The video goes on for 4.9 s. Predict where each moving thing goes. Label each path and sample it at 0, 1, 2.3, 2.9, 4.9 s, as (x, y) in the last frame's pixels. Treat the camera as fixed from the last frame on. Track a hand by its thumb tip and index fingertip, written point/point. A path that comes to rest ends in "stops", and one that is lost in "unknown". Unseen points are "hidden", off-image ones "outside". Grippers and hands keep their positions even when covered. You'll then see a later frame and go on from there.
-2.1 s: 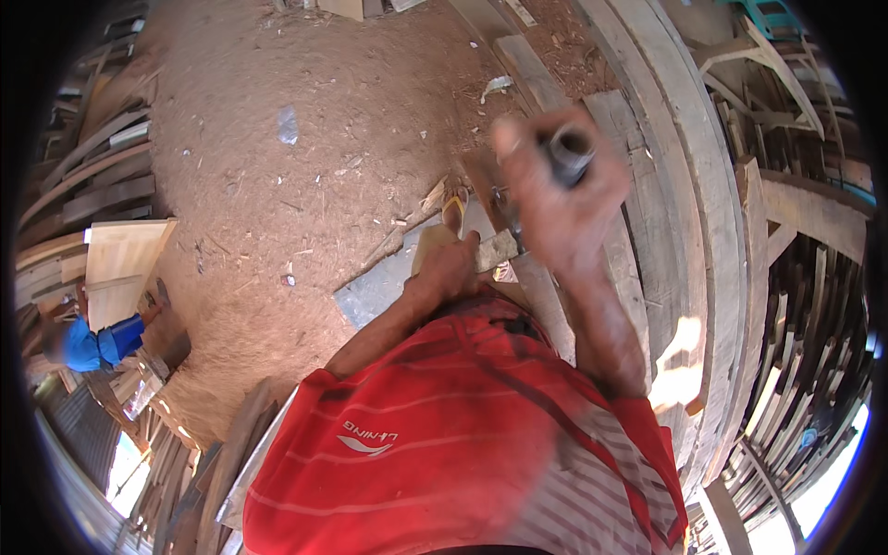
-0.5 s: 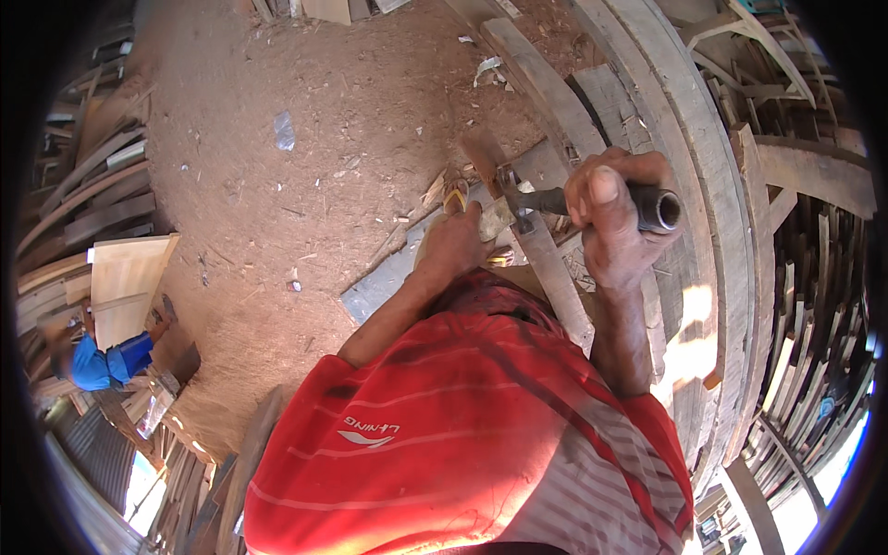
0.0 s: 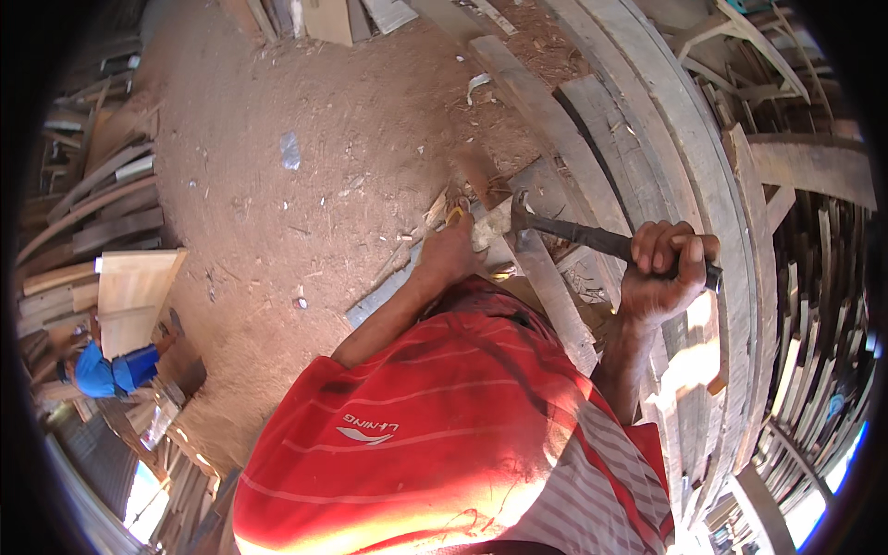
claw hammer with black pipe handle: (597, 239) (647, 452) (587, 177) (536, 109) (498, 105)
short whitish wooden block: (493, 222) (580, 282) (494, 215) (502, 228) (489, 240)
left hand: (487, 252)/(465, 219) (587, 306)/(585, 299) (487, 247)/(466, 216) (492, 254)/(477, 225) (469, 269)/(465, 235)
right hand: (697, 241)/(680, 249) (656, 512)/(651, 487) (644, 91)/(630, 110) outside/(533, 25) outside/(470, 25)

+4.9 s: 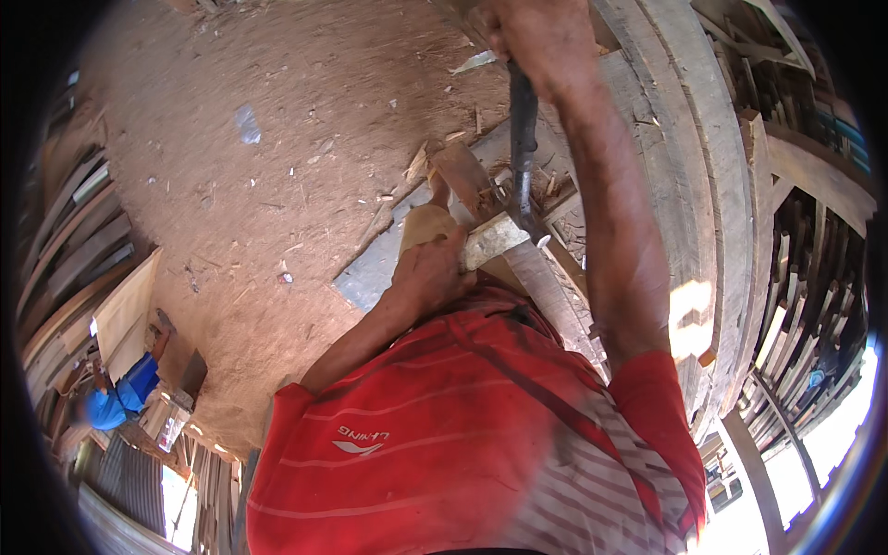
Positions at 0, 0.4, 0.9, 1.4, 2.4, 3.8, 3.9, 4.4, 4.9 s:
claw hammer with black pipe handle: (523, 118) (533, 111) (560, 139) (515, 121) (508, 105) (567, 207) (585, 236) (598, 250) (620, 318)
short whitish wooden block: (493, 240) (496, 235) (493, 242) (492, 225) (489, 210) (485, 203) (488, 210) (489, 212) (489, 202)
left hand: (474, 274)/(465, 233) (476, 274)/(465, 231) (485, 271)/(466, 234) (489, 255)/(458, 216) (489, 236)/(454, 197) (494, 238)/(447, 203) (495, 239)/(449, 208) (504, 240)/(461, 205) (496, 242)/(449, 206)
right hand: outside outside outside/(573, 19) outside outside (589, 24)/(583, 53) (592, 59)/(589, 90) (618, 114)/(618, 147) (659, 339)/(665, 321)

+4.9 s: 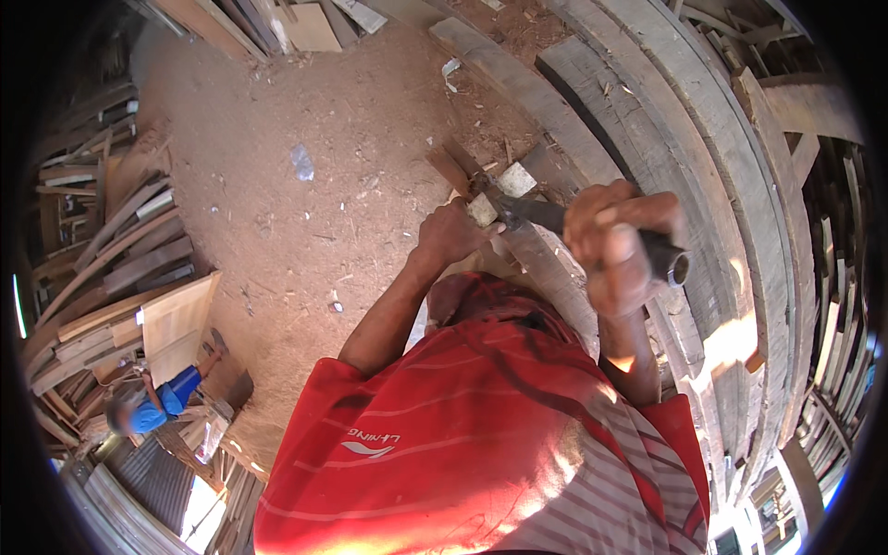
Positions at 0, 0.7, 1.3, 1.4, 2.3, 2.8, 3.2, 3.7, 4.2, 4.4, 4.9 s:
claw hammer with black pipe handle: (552, 218) (575, 298) (594, 376) (598, 411) (498, 494) (553, 506) (574, 518) (605, 506) (613, 502) (617, 499) (621, 487)
short whitish wooden block: (493, 200) (506, 179) (545, 240) (563, 283) (595, 403) (573, 494) (590, 505) (614, 496) (619, 494) (625, 489) (628, 477)
long brown wooden beam: (555, 280) (555, 280) (555, 280) (555, 280) (555, 280) (555, 280) (555, 280) (672, 457) (670, 460) (668, 456) (663, 439)
left hand: (500, 235)/(458, 208) (479, 207)/(479, 150) (514, 263)/(545, 216) (520, 297)/(558, 256) (589, 416)/(588, 397) (562, 496)/(574, 484) (604, 506)/(619, 497) (661, 471)/(684, 460) (660, 469)/(680, 455) (655, 461)/(677, 446) (626, 414)/(653, 393)
right hand: (609, 237)/(618, 222) (548, 289)/(567, 289) (514, 334)/(555, 329) (551, 367)/(573, 370) (511, 488)/(502, 486) (568, 500)/(565, 503) (584, 512)/(586, 520) (610, 501)/(618, 503) (616, 498)/(627, 497) (620, 493)/(631, 491) (622, 485)/(631, 479)

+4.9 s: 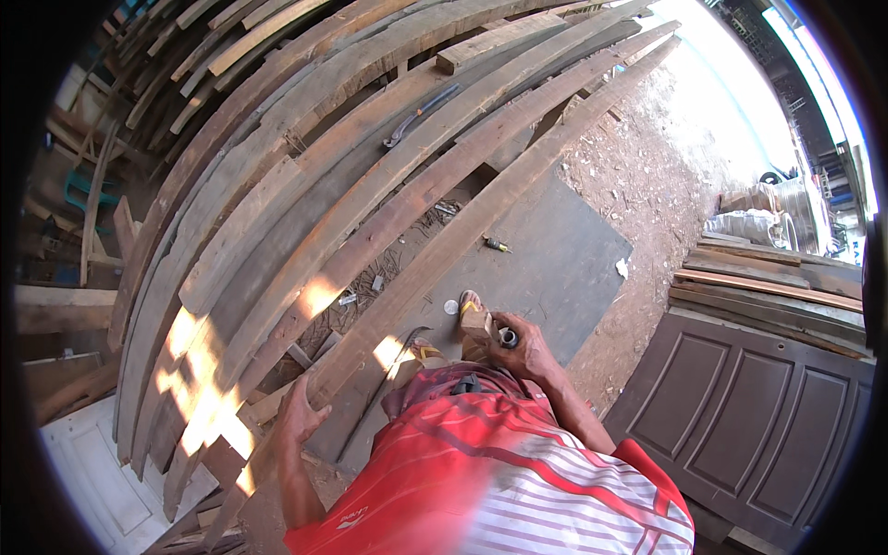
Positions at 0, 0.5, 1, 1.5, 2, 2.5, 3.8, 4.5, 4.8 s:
claw hammer with black pipe handle: (505, 337) (493, 340) (503, 342) (478, 341) (493, 344) (580, 306) (606, 326) (652, 240) (642, 212)
short whitish wooden block: (476, 337) (491, 335) (508, 336) (470, 339) (468, 345) (628, 278) (649, 293) (693, 201) (666, 158)
long brown wooden beam: (423, 271) (460, 224) (467, 220) (454, 228) (422, 265) (422, 265) (440, 205) (533, 149) (533, 149)
left hand: (331, 408)/(309, 371) (374, 358)/(336, 317) (378, 349)/(355, 316) (310, 414)/(281, 384) (424, 381)/(409, 359) (522, 253)/(513, 218) (423, 274)/(399, 230) (598, 249)/(563, 227) (613, 219)/(586, 209)
right hand: (492, 346)/(492, 316) (480, 347)/(480, 322) (487, 348)/(492, 325) (460, 352)/(464, 327) (475, 354)/(477, 330) (566, 308)/(570, 289) (593, 325)/(597, 309) (635, 237)/(635, 220) (626, 214)/(622, 200)

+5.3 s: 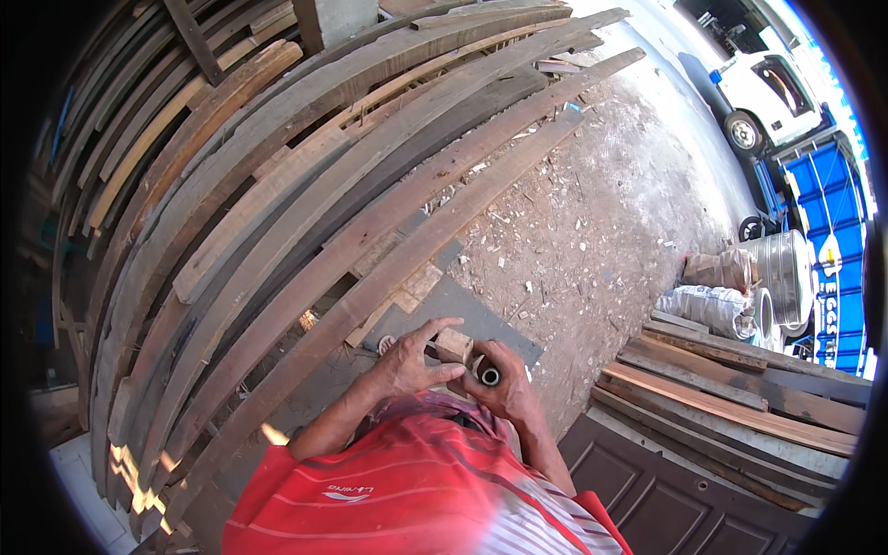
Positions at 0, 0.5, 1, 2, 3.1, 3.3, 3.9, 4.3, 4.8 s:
claw hammer with black pipe handle: (487, 373) (667, 278) (678, 176) (558, 72) (590, 50) (593, 51) (602, 53) (596, 51) (593, 70)
short whitish wooden block: (452, 347) (551, 228) (565, 156) (556, 153) (548, 166) stops
long brown wooden beam: (333, 326) (333, 326) (333, 326) (333, 326) (380, 300) (371, 310) (392, 291) (384, 275) (376, 302)
left hand: (461, 370)/(459, 324) (529, 231)/(519, 223) (579, 180)/(564, 165) (570, 149)/(557, 162) (480, 189)/(471, 248) (447, 205)/(448, 264) (450, 207)/(453, 265) (453, 197)/(455, 254) (434, 224)/(433, 284)
right hand: (462, 374)/(470, 350) (671, 261)/(670, 251) (715, 159)/(699, 166) (509, 31)/(497, 49) (576, 21)/(569, 30) (578, 26)/(571, 34) (587, 36)/(582, 38) (570, 35)/(572, 34) (566, 47)/(559, 47)

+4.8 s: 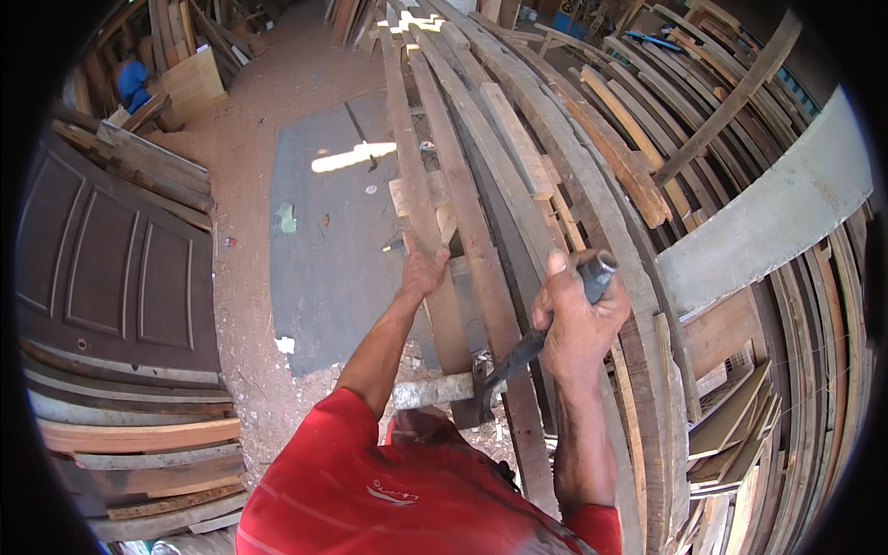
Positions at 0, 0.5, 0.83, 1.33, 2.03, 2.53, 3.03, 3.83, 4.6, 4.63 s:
claw hammer with black pipe handle: (530, 347) (515, 235) (504, 223) (483, 152) (481, 142) (481, 135) (484, 140) (470, 140) (467, 153) (469, 154)
short whitish wooden block: (444, 390) (444, 390) (444, 390) (444, 390) (444, 390) (444, 390) (444, 390) (450, 265) (419, 267) (420, 267)
long brown wooden beam: (415, 187) (420, 168) (421, 197) (419, 186) (421, 163) (416, 161) (417, 136) stops
left hand: (446, 250)/(402, 228) (436, 191)/(402, 177) (437, 168)/(397, 157) (419, 141)/(421, 137) (427, 130)/(422, 129) (420, 127)/(408, 126) (428, 140)/(405, 130) (437, 259)/(424, 235) (412, 266)/(402, 245) (412, 266)/(402, 245)
right hand: (553, 254)/(562, 272) (547, 155)/(552, 179) (551, 148)/(550, 172) (508, 78)/(510, 101) (514, 84)/(509, 103) (509, 83)/(509, 107) (509, 88)/(511, 100) (474, 56)/(479, 79) (482, 80)/(483, 94) (484, 82)/(486, 95)

